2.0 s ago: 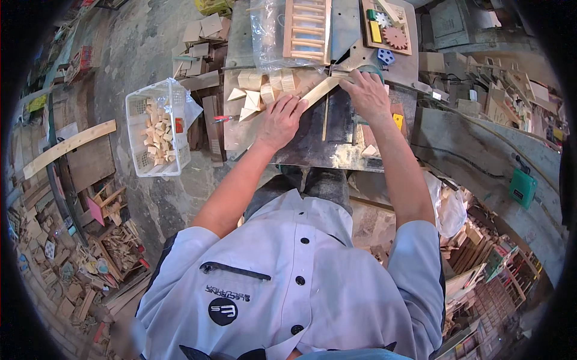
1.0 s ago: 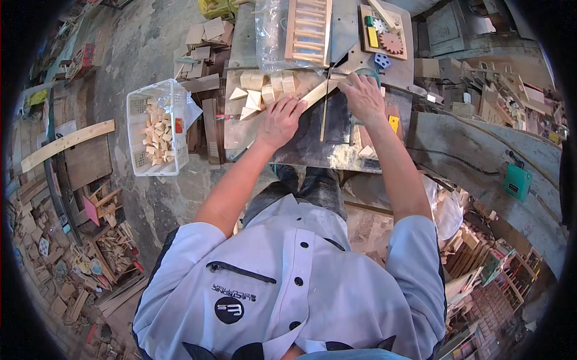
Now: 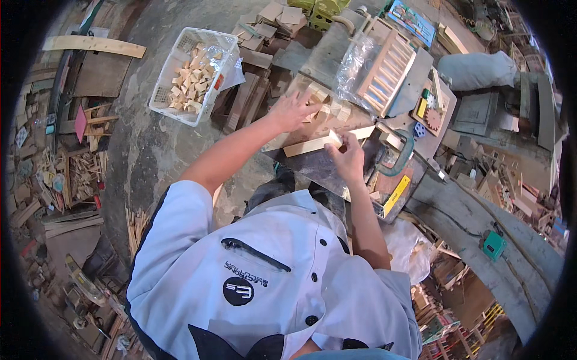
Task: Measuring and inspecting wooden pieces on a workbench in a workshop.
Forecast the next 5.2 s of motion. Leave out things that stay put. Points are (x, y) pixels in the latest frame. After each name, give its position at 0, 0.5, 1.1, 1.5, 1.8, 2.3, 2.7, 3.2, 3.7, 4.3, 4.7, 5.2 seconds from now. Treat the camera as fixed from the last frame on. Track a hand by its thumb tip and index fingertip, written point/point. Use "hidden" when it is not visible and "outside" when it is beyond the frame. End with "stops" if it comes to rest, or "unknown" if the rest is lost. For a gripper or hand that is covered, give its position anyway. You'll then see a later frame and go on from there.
yellow try square: (396, 195) (396, 195) (396, 195) (396, 195) (396, 195) (396, 195) (396, 195) (396, 195) (396, 195) (396, 195) (385, 182) (383, 192)
triangular wood piece: (335, 139) (340, 153) (208, 83) hidden hidden hidden hidden hidden hidden hidden hidden hidden
handful of wooden wedges: (305, 101) (304, 102) (181, 80) hidden hidden hidden hidden hidden hidden hidden hidden hidden
handful of small wooden blocks: (340, 110) (340, 110) (340, 110) (338, 110) (327, 103) (253, 70) hidden hidden hidden hidden hidden hidden
small wooden block: hidden hidden hidden hidden hidden (340, 114) (341, 107) (204, 76) hidden hidden hidden hidden
reddish-brown square board: hidden hidden hidden hidden hidden hidden hidden hidden (391, 177) (391, 177) (397, 180) (402, 185)
left hand: (302, 123)/(320, 104) (309, 117)/(322, 106) (204, 86)/(184, 71) (286, 92)/(279, 79) (332, 98)/(325, 88) (258, 75)/(246, 71) (218, 127)/(206, 122) (245, 181)/(241, 178) (237, 179)/(232, 173) (283, 184)/(275, 183) (321, 351)/(326, 338) (298, 328)/(313, 316)
right hand: (326, 145)/(341, 134) (330, 153)/(340, 147) (217, 81)/(226, 73) (324, 115)/(348, 104) (330, 115)/(342, 96) (332, 119)/(345, 101) (332, 110)/(339, 97) (194, 88)/(218, 63) (358, 199)/(354, 200) (358, 222)/(361, 220) (366, 193)/(378, 186) (347, 211)/(348, 197)

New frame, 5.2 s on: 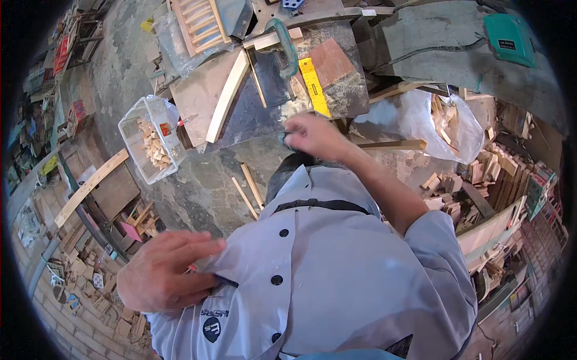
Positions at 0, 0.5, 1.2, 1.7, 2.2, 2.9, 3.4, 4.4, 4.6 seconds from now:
black and silver pen: hidden hidden (170, 237) (281, 156) (345, 77) (372, 70) (372, 69) (376, 73) (365, 103)
left hand: (207, 301)/(214, 288) (187, 306)/(192, 298) (133, 296)/(134, 266) (296, 92)/(301, 84) (328, 100)/(331, 85) (326, 100)/(329, 89) (327, 99)/(330, 89) (328, 99)/(328, 92) (331, 111)/(327, 105)
right hand: (288, 142)/(285, 127) (212, 277)/(206, 273) (173, 292)/(176, 278) (271, 162)/(270, 161) (336, 63)/(335, 55) (343, 51)/(345, 44) (341, 58)/(342, 52) (346, 59)/(347, 56) (335, 98)/(337, 96)

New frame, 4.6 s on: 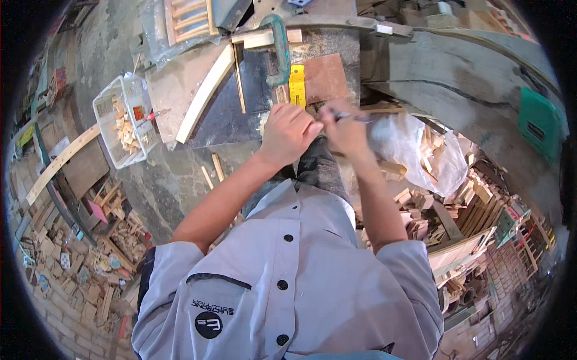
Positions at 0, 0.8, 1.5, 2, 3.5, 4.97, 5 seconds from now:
long pale wooden strip: (205, 93) (205, 93) (207, 93) (227, 77) (223, 86) stops
black and silver pen: (350, 117) (205, 200) (192, 258) (179, 252) hidden hidden hidden
left hand: (314, 127)/(311, 121) (154, 179)/(148, 153) (198, 144)/(198, 136) (212, 110)/(204, 96) (215, 109)/(205, 96) (227, 83)/(229, 68) (228, 83)/(229, 67)
right hand: (321, 113)/(323, 111) (177, 272)/(170, 263) (180, 300)/(170, 295) (228, 129)/(240, 105) (236, 70)/(243, 68) (269, 49)/(255, 41) (273, 50)/(256, 42)

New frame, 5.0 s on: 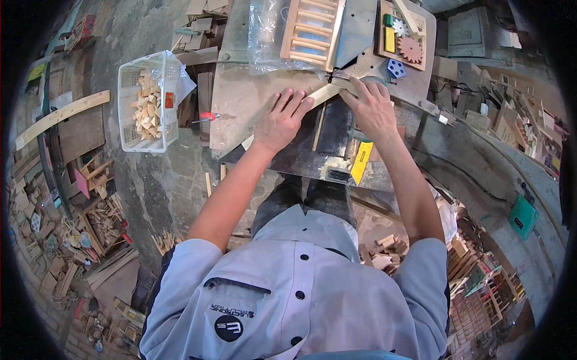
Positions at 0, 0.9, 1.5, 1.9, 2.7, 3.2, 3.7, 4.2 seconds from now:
long pale wooden strip: (293, 111) (294, 103) (290, 101) (287, 108) (294, 127) (292, 115) (299, 110) (300, 108)
triangular wood piece: hidden hidden (337, 82) (334, 88) (324, 132) stops
left hand: (300, 113)/(308, 100) (301, 105)/(308, 93) (301, 101)/(307, 91) (300, 105)/(307, 94) (296, 139)/(292, 120) (292, 125)/(287, 115) (297, 121)/(292, 109) (299, 117)/(296, 101)
right hand: (356, 102)/(344, 89) (360, 95)/(345, 82) (361, 93)/(346, 80) (351, 96)/(343, 84) (331, 112)/(330, 100) (331, 104)/(335, 96) (344, 103)/(349, 84) (350, 103)/(343, 91)

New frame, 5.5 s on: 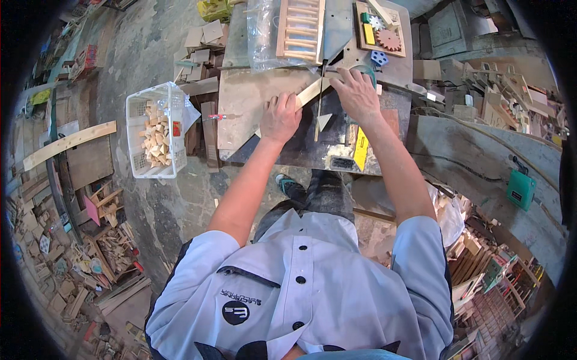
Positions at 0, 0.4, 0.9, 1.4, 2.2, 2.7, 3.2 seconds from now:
long pale wooden strip: (296, 103) (290, 110) (283, 152) (299, 185) (303, 234) (311, 195) (290, 166)
yellow try square: (362, 148) (362, 148) (364, 148) (368, 186) (311, 240) (369, 165) (380, 143)
triangular wood piece: (326, 83) (323, 109) stops
left hand: (298, 110)/(294, 97) (295, 119)/(288, 107) (285, 149)/(286, 146) (303, 184)/(310, 169) (318, 232)/(327, 200) (312, 195)/(322, 183) (300, 171)/(287, 147)
right hand: (341, 89)/(335, 81) (345, 119)/(343, 107) (351, 164)/(364, 166) (363, 201)/(385, 184) (343, 218)/(370, 184) (367, 181)/(383, 159) (372, 160)/(382, 162)

